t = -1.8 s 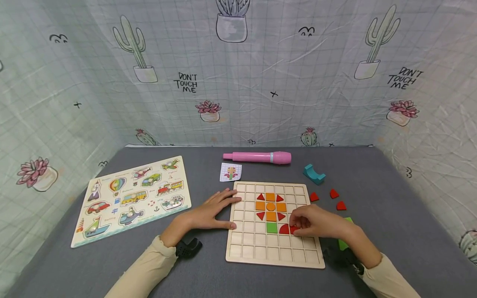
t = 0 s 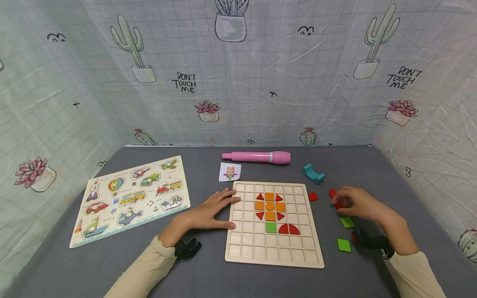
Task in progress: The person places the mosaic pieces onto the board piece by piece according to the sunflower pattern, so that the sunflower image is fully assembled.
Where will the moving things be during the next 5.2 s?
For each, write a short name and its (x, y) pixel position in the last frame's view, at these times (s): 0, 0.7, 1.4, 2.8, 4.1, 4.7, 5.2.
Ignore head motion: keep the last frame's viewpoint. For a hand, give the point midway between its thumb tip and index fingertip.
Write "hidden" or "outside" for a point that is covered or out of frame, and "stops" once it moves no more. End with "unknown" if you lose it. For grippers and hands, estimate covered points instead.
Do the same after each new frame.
red quarter-circle mosaic piece: (340, 205) (335, 206) (329, 208) (290, 215) (258, 227) stops
right hand: (333, 210) (333, 210) (326, 211) (284, 217) (255, 231) (265, 226) (289, 212)

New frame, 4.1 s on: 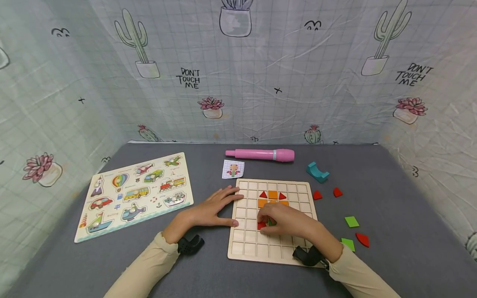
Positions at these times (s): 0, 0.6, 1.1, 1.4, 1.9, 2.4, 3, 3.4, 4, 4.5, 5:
red quarter-circle mosaic piece: (317, 195) (317, 195) (317, 195) (317, 196) (317, 196) (317, 198) (314, 197) (300, 204) (280, 214) (258, 224) (251, 225)
right hand: (259, 230) (269, 224) (293, 211) (306, 203) (315, 200) (316, 201) (313, 200) (297, 208) (277, 218) (256, 227) (248, 229)

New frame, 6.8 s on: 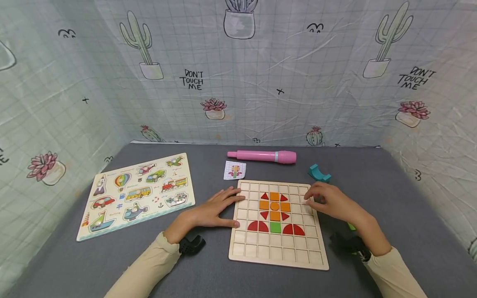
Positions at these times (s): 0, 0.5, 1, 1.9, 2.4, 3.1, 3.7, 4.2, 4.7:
green square mosaic piece: (352, 226) (352, 226) (352, 226) (343, 214) (339, 214) (326, 208) (304, 216) (288, 228) (280, 241)
right hand: (305, 203) (324, 198) (335, 203) (342, 217) (337, 216) (323, 210) (300, 219) (285, 233) (278, 248)

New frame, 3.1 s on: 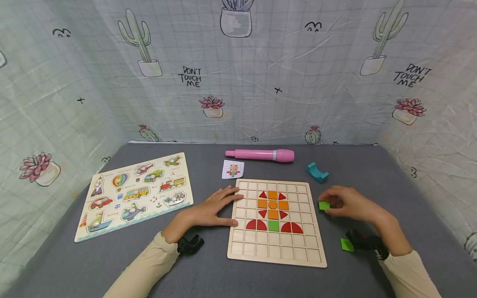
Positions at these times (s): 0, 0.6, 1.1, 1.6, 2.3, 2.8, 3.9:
green square mosaic piece: (324, 205) (303, 214) (287, 226) (278, 239) (274, 238) stops
right hand: (321, 208) (298, 217) (284, 231) (277, 246) (273, 244) (275, 242) (317, 205)

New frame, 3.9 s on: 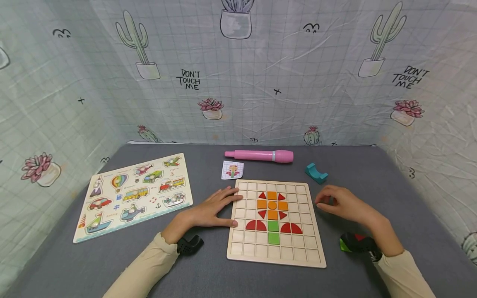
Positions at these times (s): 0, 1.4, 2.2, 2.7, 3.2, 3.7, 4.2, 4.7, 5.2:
red quarter-circle mosaic piece: hidden (327, 200) (321, 204) (308, 209) (292, 228) (288, 241) (285, 240) stops
right hand: (316, 206) (325, 204) (319, 207) (305, 214) (291, 232) (285, 245) (283, 241) (288, 238) (313, 233)

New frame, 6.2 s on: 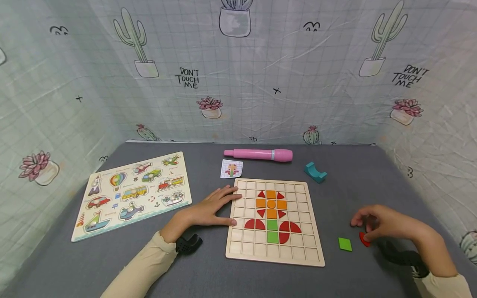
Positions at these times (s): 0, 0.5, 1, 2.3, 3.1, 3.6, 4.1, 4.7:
red quarter-circle mosaic piece: (364, 239) (354, 233) (341, 226) (319, 218) (286, 223) (267, 237) (261, 236) (262, 235)
right hand: (358, 233) (353, 233) (339, 226) (314, 221) (282, 226) (264, 242) (262, 243) (258, 240)

